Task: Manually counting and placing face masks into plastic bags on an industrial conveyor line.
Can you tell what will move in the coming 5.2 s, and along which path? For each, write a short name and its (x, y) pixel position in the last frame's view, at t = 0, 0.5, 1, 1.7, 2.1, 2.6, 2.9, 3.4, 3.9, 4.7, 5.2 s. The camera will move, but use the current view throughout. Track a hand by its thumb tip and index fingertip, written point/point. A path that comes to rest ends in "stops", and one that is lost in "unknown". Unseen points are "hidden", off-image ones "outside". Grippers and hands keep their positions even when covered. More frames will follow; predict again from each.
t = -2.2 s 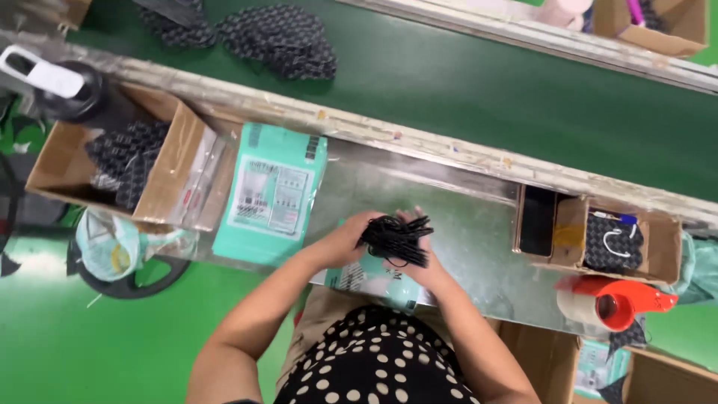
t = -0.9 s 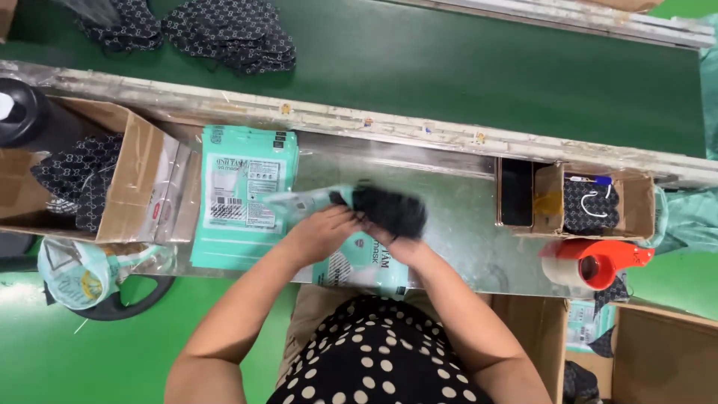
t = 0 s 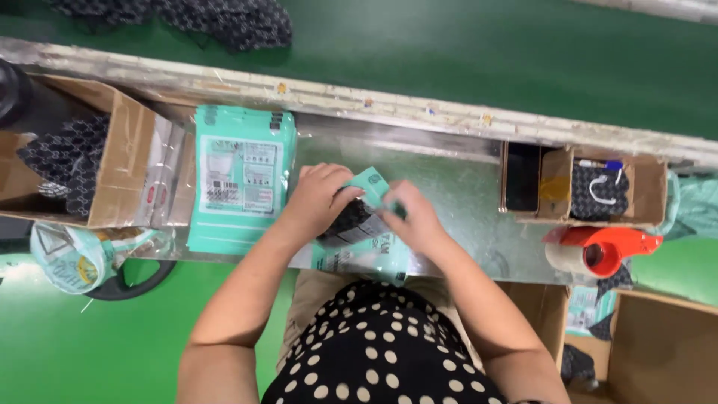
stack of black patterned masks: (350, 218) (368, 229) (354, 220) (548, 130) (697, 60) stops
teal plastic mask bag: (357, 211) (367, 231) (364, 221) (684, 68) stops
orange tape dispenser: (600, 250) (600, 250) (600, 250) (600, 250) (600, 250) (600, 250) (600, 250) (600, 250) (600, 250) (612, 230) (548, 245)
left hand: (353, 186)/(348, 180) (365, 212)/(371, 204) (351, 201)/(352, 194) (380, 269)/(387, 231) (386, 280)/(385, 228) (351, 270)/(339, 214) (351, 283)/(340, 214) (362, 271)/(363, 220) (383, 280)/(391, 231) (406, 270)/(415, 239) (418, 239)/(425, 208)
right hand: (374, 220)/(379, 203) (377, 210)/(375, 201) (387, 217)/(392, 212) (389, 272)/(392, 235) (375, 278)/(394, 227) (375, 271)/(380, 217) (393, 296)/(394, 224) (383, 270)/(381, 229) (390, 269)/(397, 231) (566, 222)/(620, 214) (515, 273)/(576, 258)

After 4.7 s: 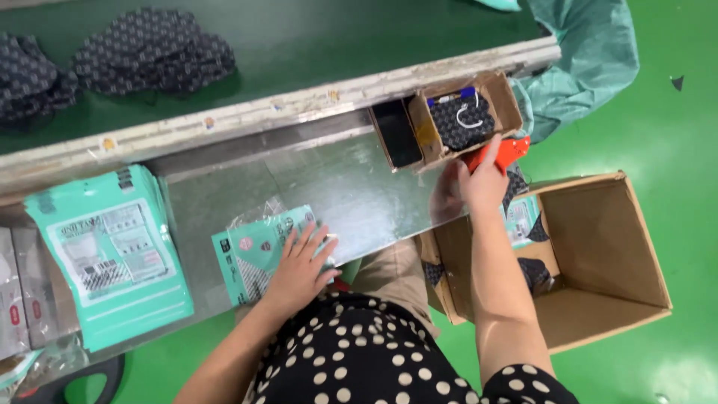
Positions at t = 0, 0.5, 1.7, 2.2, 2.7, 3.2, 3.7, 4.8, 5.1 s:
orange tape dispenser: (491, 160) (436, 200) (464, 194) (487, 179) stops
piece of clear tape: hidden hidden hidden (313, 247) (318, 246) (316, 251) (398, 216) (339, 254) (336, 261)
left hand: (336, 273)/(333, 241) (328, 242)/(321, 210) (366, 311)/(369, 312) (312, 246)/(319, 247) (302, 242)/(309, 243) (301, 245)/(308, 248) (304, 261)/(279, 227) (329, 279)/(313, 225) (327, 261)/(316, 224)
right hand: (465, 165)/(503, 140) (434, 232)/(475, 196) (459, 215)/(484, 192) (426, 201)/(447, 167) (340, 246)/(326, 231) (347, 245)/(328, 244) (393, 213)/(394, 216) (352, 248)/(349, 255) (352, 248)/(349, 254)

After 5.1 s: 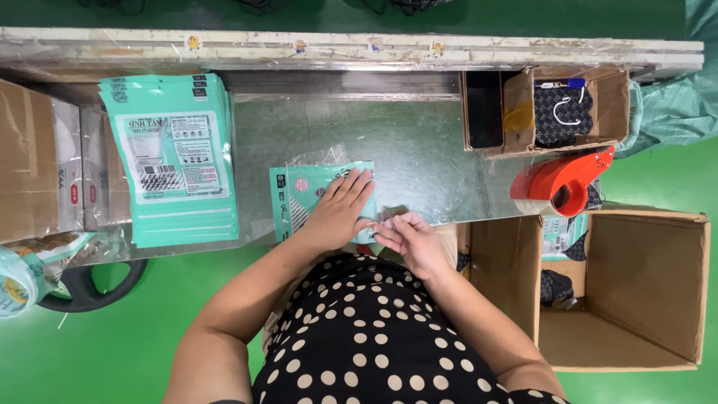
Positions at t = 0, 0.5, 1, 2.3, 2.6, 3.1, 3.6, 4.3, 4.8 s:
stack of black patterned masks: (413, 4) (413, 4) (413, 4) outside (439, 149) (359, 175) (384, 162) (382, 143) (344, 172)
teal plastic mask bag: (171, 150) (171, 150) (171, 150) (171, 150) (171, 150) (171, 150) (180, 165) (285, 133) (324, 185)
left hand: (372, 224)/(371, 183) (374, 228)/(371, 183) (374, 241)/(366, 179) outside (397, 139)/(441, 119) (335, 208)/(322, 144) (177, 119)/(164, 104) (312, 182)/(321, 173) (325, 141)/(324, 142)
right hand: (400, 218)/(396, 224) (404, 225)/(419, 231) (376, 266)/(380, 221) (396, 206)/(406, 176) (429, 152)/(473, 106) (358, 187)/(372, 151) (371, 186)/(373, 171) (365, 165)/(369, 151) (357, 196)/(350, 186)

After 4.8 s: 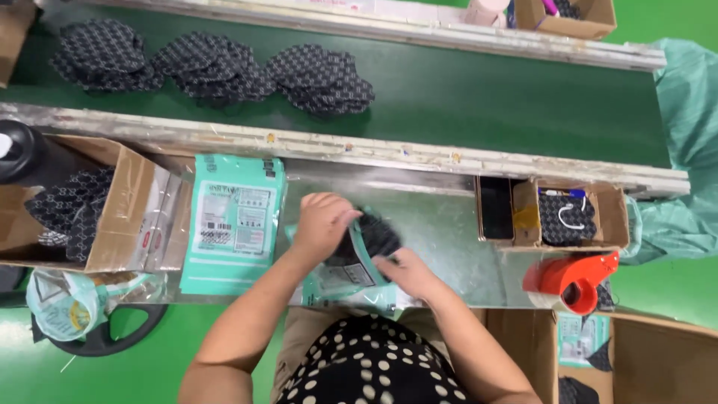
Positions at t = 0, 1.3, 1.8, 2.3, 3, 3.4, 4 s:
stack of black patterned masks: (366, 241) (400, 217) (537, 151) (595, 106) stops
teal plastic mask bag: (348, 251) (411, 218) (515, 144) (588, 97) stops
stack of black patterned masks: (320, 79) (320, 79) (320, 79) (452, 189) (398, 253) (421, 235) (409, 229)
teal plastic mask bag: (233, 219) (233, 219) (233, 219) (233, 219) (233, 219) (228, 224) (333, 215)
left hand: (355, 214)/(354, 215) (423, 190)/(416, 190) (414, 114)/(409, 89) (424, 188)/(457, 178) (364, 260)/(375, 228) (242, 189)/(229, 185) (351, 250)/(364, 242)
right hand: (375, 264)/(369, 254) (444, 231)/(449, 240) (511, 196)/(502, 181) (460, 223)/(495, 186) (399, 247)/(398, 221) (403, 246)/(408, 236) (390, 241)/(388, 233)

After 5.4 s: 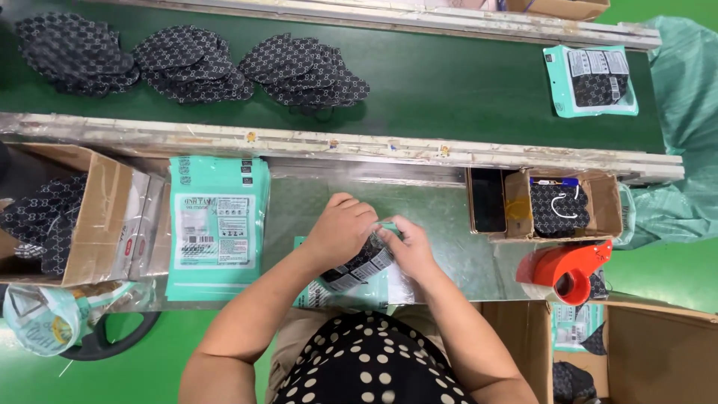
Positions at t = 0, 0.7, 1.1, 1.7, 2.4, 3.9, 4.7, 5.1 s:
stack of black patterned masks: (361, 254) (365, 247) (367, 246) (367, 244) (607, 100) stops
teal plastic mask bag: (361, 257) (365, 253) (368, 250) (373, 244) (608, 96) stops
stack of black patterned masks: (303, 73) (303, 73) (303, 73) (303, 73) (409, 70) (401, 223) (388, 238) (393, 225)
left hand: (373, 227)/(373, 223) (372, 226)/(370, 221) (371, 227)/(370, 223) (372, 219)/(370, 215) (412, 107)/(408, 63) (228, 194)/(216, 185) (228, 194)/(215, 178) (228, 189)/(214, 177)
right hand: (380, 235)/(379, 231) (380, 230)/(377, 225) (381, 231)/(381, 224) (393, 236)/(397, 233) (434, 228)/(427, 220) (389, 238)/(389, 224) (387, 248)/(389, 229) (389, 242)/(390, 224)

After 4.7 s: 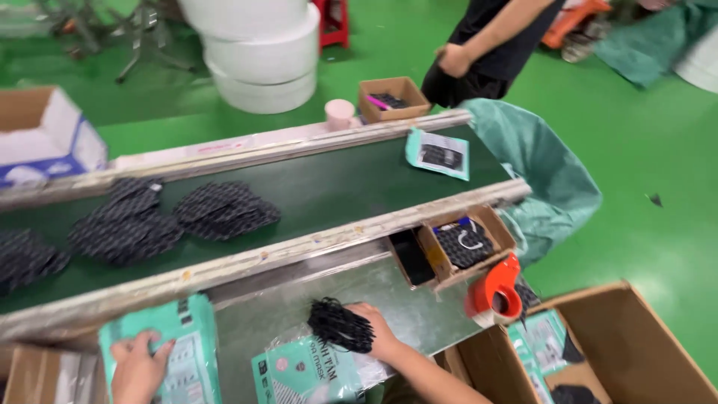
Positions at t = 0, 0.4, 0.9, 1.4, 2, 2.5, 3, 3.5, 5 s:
stack of black patterned masks: (341, 325) (340, 312) (349, 318) (302, 333) (314, 332) (282, 401) outside (294, 396) (432, 157)
teal plastic mask bag: (163, 357) (163, 357) (162, 371) (223, 338) (223, 372) (280, 401) outside (292, 399) (432, 155)
stack of black patterned masks: (224, 211) (224, 211) (224, 211) (224, 211) (224, 211) (224, 211) (224, 211) (224, 211) (356, 284)
left hand: (171, 348)/(155, 336) (171, 340)/(153, 333) (172, 338)/(152, 333) (254, 357)/(262, 337) (270, 334)/(268, 331) (298, 351)/(298, 347) (300, 369)/(298, 365) (309, 363)/(299, 354) (328, 293)/(347, 270)
right hand: (342, 334)/(338, 315) (342, 328)/(338, 311) (350, 327)/(347, 311) (309, 344)/(305, 316) (317, 362)/(311, 356) (313, 392)/(295, 380) (327, 373)/(317, 336) (319, 354)/(315, 351) (362, 292)/(378, 258)

